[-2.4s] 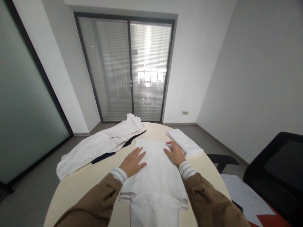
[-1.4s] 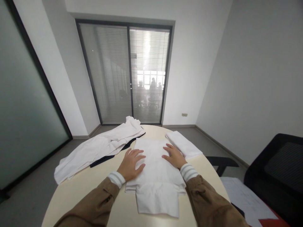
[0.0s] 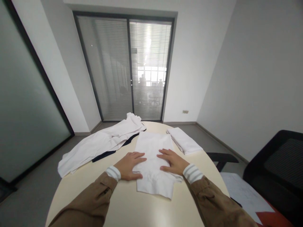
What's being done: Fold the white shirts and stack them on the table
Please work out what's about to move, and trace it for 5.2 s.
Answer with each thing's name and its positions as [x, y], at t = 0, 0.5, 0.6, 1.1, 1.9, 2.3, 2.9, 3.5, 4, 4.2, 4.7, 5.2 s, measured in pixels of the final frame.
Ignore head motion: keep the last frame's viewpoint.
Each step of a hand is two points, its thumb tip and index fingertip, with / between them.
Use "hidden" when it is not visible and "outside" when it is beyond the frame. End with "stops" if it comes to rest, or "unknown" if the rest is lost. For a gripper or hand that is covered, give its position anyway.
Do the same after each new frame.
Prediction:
white shirt: [154, 160] [153, 160] [153, 161] [153, 159] [153, 158] [152, 158] [153, 155] [153, 151] stops
left hand: [141, 178]/[146, 160] [139, 165]/[142, 164] [139, 161]/[141, 160] [138, 155]/[138, 155] [136, 160]/[142, 159] [136, 156]/[135, 155] [137, 156]/[136, 156] [139, 156]/[141, 149] [144, 164]/[144, 156] [145, 160]/[143, 158] [143, 161]/[144, 161] [143, 164]/[145, 166]
right hand: [161, 169]/[158, 156] [166, 175]/[161, 162] [166, 175]/[161, 161] [168, 182]/[160, 161] [176, 174]/[163, 161] [174, 175]/[163, 160] [170, 162]/[166, 156] [168, 159]/[167, 142] [161, 167]/[159, 157] [161, 163]/[160, 159] [160, 162]/[157, 161] [158, 171]/[153, 165]

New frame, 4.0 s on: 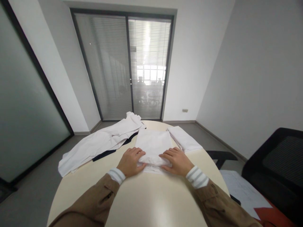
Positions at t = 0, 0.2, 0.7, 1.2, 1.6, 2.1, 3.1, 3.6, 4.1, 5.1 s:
white shirt: [154, 150] [155, 150] [154, 150] [153, 150] [153, 151] [153, 153] [153, 168] [154, 176] [153, 178] [153, 180]
left hand: [145, 163]/[145, 155] [146, 159]/[144, 157] [144, 160]/[145, 160] [144, 163]/[146, 165] [145, 173]/[147, 168] [145, 175]/[147, 174] [153, 193]/[162, 195] [151, 170]/[157, 168] [134, 146]/[135, 141] [135, 144]/[134, 141]
right hand: [162, 166]/[160, 156] [162, 162]/[161, 157] [161, 161]/[158, 160] [158, 169]/[154, 164] [159, 177]/[157, 174] [162, 181]/[155, 158] [172, 145]/[168, 140] [169, 143]/[167, 143] [168, 143]/[170, 144] unknown

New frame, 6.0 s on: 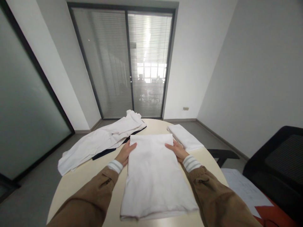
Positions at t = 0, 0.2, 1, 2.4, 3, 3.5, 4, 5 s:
white shirt: [154, 173] [155, 170] [154, 161] [153, 164] [153, 161] [155, 163] stops
left hand: [138, 144]/[137, 139] [141, 149]/[139, 142] [138, 152]/[139, 141] [136, 151]/[136, 148] [135, 145]/[136, 143] [134, 148]/[130, 149] [131, 145]/[128, 146] [151, 164]/[151, 151]
right hand: [166, 145]/[164, 140] [166, 144]/[165, 139] [168, 151]/[165, 143] [171, 153]/[168, 147] [170, 153]/[166, 146] [170, 150]/[166, 145] unknown

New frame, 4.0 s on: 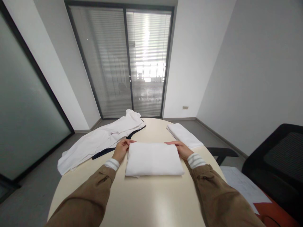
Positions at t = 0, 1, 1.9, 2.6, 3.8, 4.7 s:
white shirt: [153, 159] [154, 161] [153, 160] [153, 160] [152, 149] [151, 152]
left hand: [130, 144]/[128, 144] [151, 162]/[150, 149] [153, 166]/[147, 149] [136, 146]/[130, 140] [135, 144]/[134, 139] [138, 143]/[137, 139]

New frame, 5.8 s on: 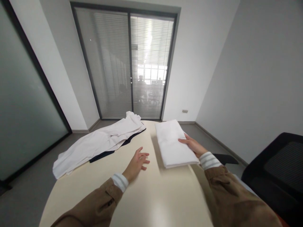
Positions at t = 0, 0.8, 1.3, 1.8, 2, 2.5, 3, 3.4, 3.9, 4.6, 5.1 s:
white shirt: [174, 144] [186, 136] [185, 136] [183, 136] [182, 137] [188, 138] stops
white shirt: [100, 141] [100, 141] [100, 141] [100, 141] [100, 141] [100, 141] [101, 140] [107, 142] [117, 149] [117, 154] [118, 158]
left hand: [147, 155]/[143, 148] [147, 153]/[145, 148] [147, 155]/[145, 149] [147, 156]/[145, 149] [144, 154]/[144, 148] [121, 142]/[122, 136] [123, 142]/[124, 134] [132, 149]/[141, 142] [144, 156]/[144, 141] [142, 161]/[143, 155] [142, 161]/[145, 154]
right hand: [178, 140]/[176, 133] [190, 134]/[190, 134] [194, 138]/[192, 136] [179, 133]/[181, 129] [174, 140]/[177, 133] [159, 148]/[157, 142] [161, 150]/[158, 146] [160, 151]/[158, 143] [159, 153]/[156, 152] [158, 153]/[155, 147] [157, 150]/[156, 142]

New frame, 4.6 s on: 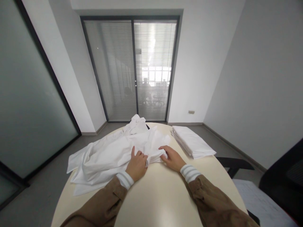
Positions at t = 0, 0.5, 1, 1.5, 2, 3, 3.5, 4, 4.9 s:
white shirt: [122, 156] [123, 160] [140, 143] [140, 145] [142, 150] [142, 152] [146, 154] [147, 161] [150, 169]
left hand: [146, 164]/[148, 158] [146, 163]/[150, 157] [145, 142]/[149, 139] [141, 138]/[143, 134] [137, 143]/[135, 137] [139, 144]/[135, 136] [142, 160]/[141, 143] [145, 144]/[145, 140] [133, 151]/[130, 141]

